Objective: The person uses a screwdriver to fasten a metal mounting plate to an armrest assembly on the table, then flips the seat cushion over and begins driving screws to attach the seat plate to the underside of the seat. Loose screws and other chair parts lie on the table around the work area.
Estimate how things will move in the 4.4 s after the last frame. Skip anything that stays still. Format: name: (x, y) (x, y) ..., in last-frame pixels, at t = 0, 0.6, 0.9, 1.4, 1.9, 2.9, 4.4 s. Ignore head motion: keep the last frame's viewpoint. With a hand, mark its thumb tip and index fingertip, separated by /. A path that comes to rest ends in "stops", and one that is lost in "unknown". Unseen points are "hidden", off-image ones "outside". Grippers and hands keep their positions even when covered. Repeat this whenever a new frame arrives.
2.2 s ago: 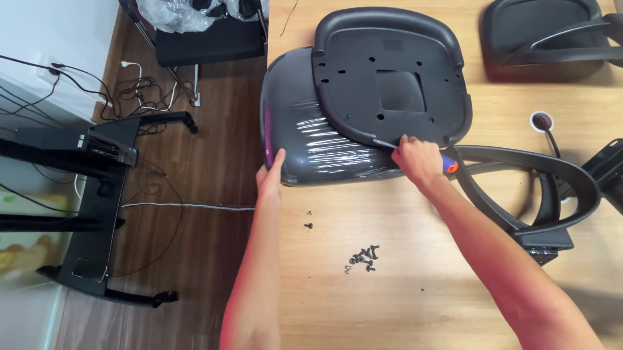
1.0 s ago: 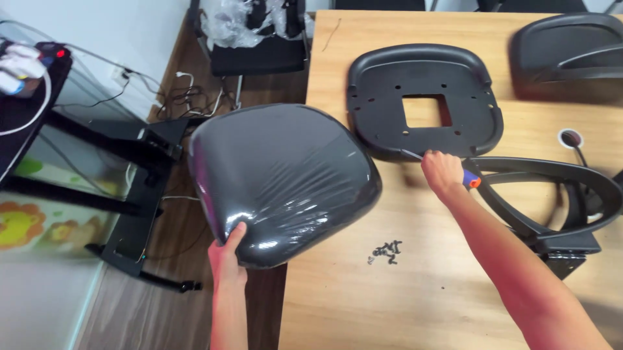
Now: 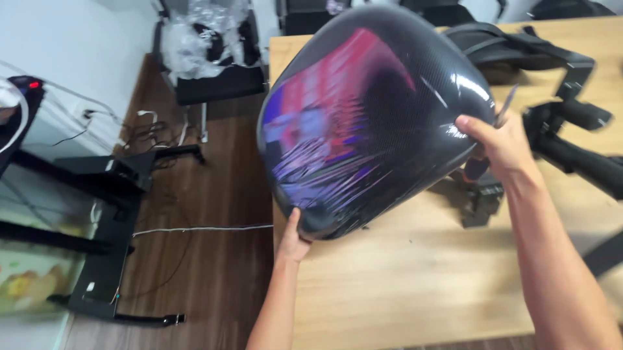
black padded seat cushion with plywood underside: (375, 122) (407, 185) (376, 289) (363, 343) (358, 336) (348, 280) (348, 280)
blue and orange screwdriver: (492, 141) hidden hidden hidden (439, 270) (381, 210) (357, 190)
pile of small black screws: (354, 212) (354, 212) (354, 212) (354, 212) (354, 212) (349, 209) (339, 191)
left hand: (294, 211)/(296, 194) (291, 210)/(326, 202) (262, 248)/(301, 227) (252, 318)/(266, 286) (271, 328)/(268, 312) (338, 216)/(334, 202) (333, 195)/(337, 186)
right hand: (462, 122)/(462, 120) (533, 305)/(539, 254) (520, 308)/(507, 277) (456, 283)/(450, 245) (435, 277)/(427, 253) (359, 217)/(358, 198) (347, 194)/(347, 185)

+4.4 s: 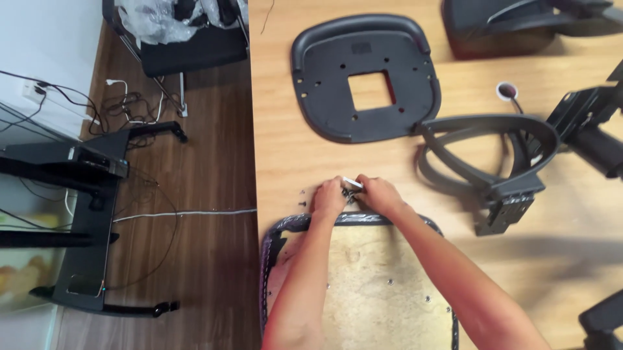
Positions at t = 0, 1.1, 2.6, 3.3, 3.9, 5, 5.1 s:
black padded seat cushion with plywood underside: (362, 301) (362, 301) (362, 301) (362, 301) (355, 278) (361, 298) (363, 300)
black plastic seat plate with square hole: (367, 82) (353, 73) (373, 281) (360, 272) (353, 265) (359, 287) (361, 288)
blue and orange screwdriver: (370, 192) (388, 135) (491, 300) (463, 270) (446, 233) (458, 243) (459, 243)
pile of small black screws: (349, 196) (343, 185) stops
left hand: (341, 195)/(345, 185) (316, 122)/(324, 124) (283, 267)/(270, 254) (269, 258)/(261, 245) (261, 254)/(252, 235) (276, 245)/(261, 215) (281, 240)/(262, 216)
right hand: (357, 196)/(358, 185) (374, 111)/(385, 116) (455, 271)/(463, 276) (440, 247)/(450, 237) (440, 240)/(444, 239) (431, 225)/(430, 227) (432, 227)/(430, 217)

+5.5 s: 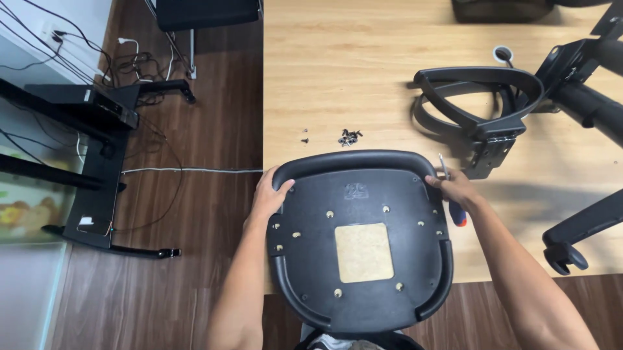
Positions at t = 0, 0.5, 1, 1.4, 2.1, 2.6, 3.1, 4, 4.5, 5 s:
blue and orange screwdriver: (453, 197) (459, 202) (454, 200) (452, 200) (454, 198) (452, 177) (407, 140) (397, 126) (410, 119) (424, 131)
small screw: hidden hidden hidden hidden hidden hidden hidden hidden (357, 113) (366, 128)
left hand: (292, 182)/(280, 166) (296, 182)/(288, 164) (292, 184)/(286, 163) (291, 185)/(286, 164) (291, 191)/(286, 168) (289, 194)/(282, 166) (331, 134)/(329, 134) (337, 137)/(338, 137) (359, 116)/(357, 109) (362, 134)/(362, 125)
right hand: (426, 179)/(430, 172) (429, 190)/(432, 176) (427, 191)/(425, 168) (425, 190)/(426, 167) (427, 187)/(427, 166) (423, 159)/(428, 155) (399, 141)/(394, 138) (388, 118)/(383, 116) (404, 123)/(388, 104) (407, 143)/(382, 120)

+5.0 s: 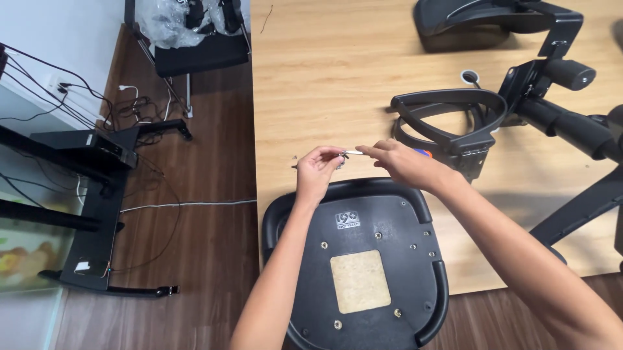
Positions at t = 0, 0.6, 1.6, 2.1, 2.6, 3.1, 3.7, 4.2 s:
blue and orange screwdriver: (394, 153) (419, 161) (454, 194) (450, 211) (435, 198) (421, 192) (416, 188) (414, 193)
small screw: (344, 153) (359, 163) (388, 187) (401, 200) (404, 202) (396, 201) hidden hidden
left hand: (341, 158)/(340, 150) (360, 168)/(361, 159) (390, 192)/(393, 173) (403, 203)/(404, 195) (402, 201)/(408, 198) (395, 197)/(400, 192) (390, 196)/(396, 194) (381, 207)/(386, 179)
right hand: (381, 164)/(357, 145) (393, 177)/(375, 155) (434, 201)/(413, 183) (445, 222)/(441, 201) (436, 205)/(438, 193) (419, 198)/(422, 187) (412, 196)/(416, 184) (421, 199)/(412, 183)

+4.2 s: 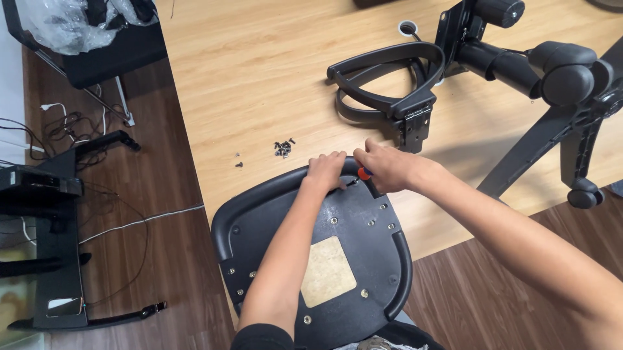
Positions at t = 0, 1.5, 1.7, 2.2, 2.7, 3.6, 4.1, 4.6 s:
left hand: (343, 188)/(342, 159) (350, 204)/(348, 159) stops
right hand: (373, 178)/(362, 163) (370, 176)/(360, 156) (374, 175)/(366, 159) (377, 172)/(375, 154) (369, 165)/(380, 156) (378, 172)/(373, 157) (377, 172)/(370, 153) (375, 162)/(374, 150)

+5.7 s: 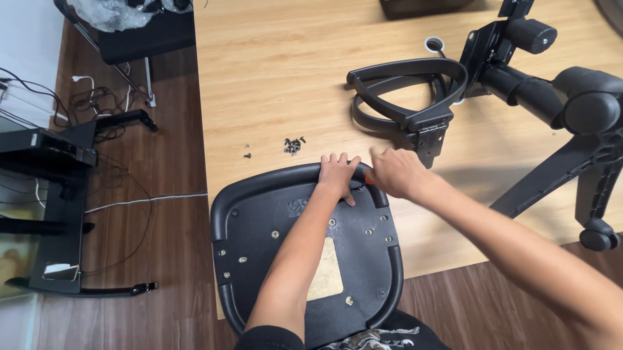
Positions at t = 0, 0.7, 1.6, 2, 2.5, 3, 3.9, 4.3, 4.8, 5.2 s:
blue and orange screwdriver: (370, 178) (372, 177) (371, 177) (368, 178) (371, 178) (370, 178) (365, 175) (366, 177) (376, 158) (341, 145)
left hand: (349, 206)/(357, 160) (350, 205)/(359, 159) (348, 206)/(356, 159) (348, 206)/(356, 162) (348, 206)/(356, 161) (349, 206)/(357, 160) (349, 206)/(357, 159) (349, 205)/(355, 159) (354, 201)/(353, 154) (279, 147)/(279, 141)
right hand: (366, 168)/(380, 160) (363, 164)/(383, 165) (379, 178)/(368, 156) (362, 163)/(379, 163) (367, 158)/(381, 163) (368, 176)/(372, 160) (358, 171)/(370, 161) (365, 177)/(373, 167) (374, 164)/(388, 149) (345, 149)/(350, 142)

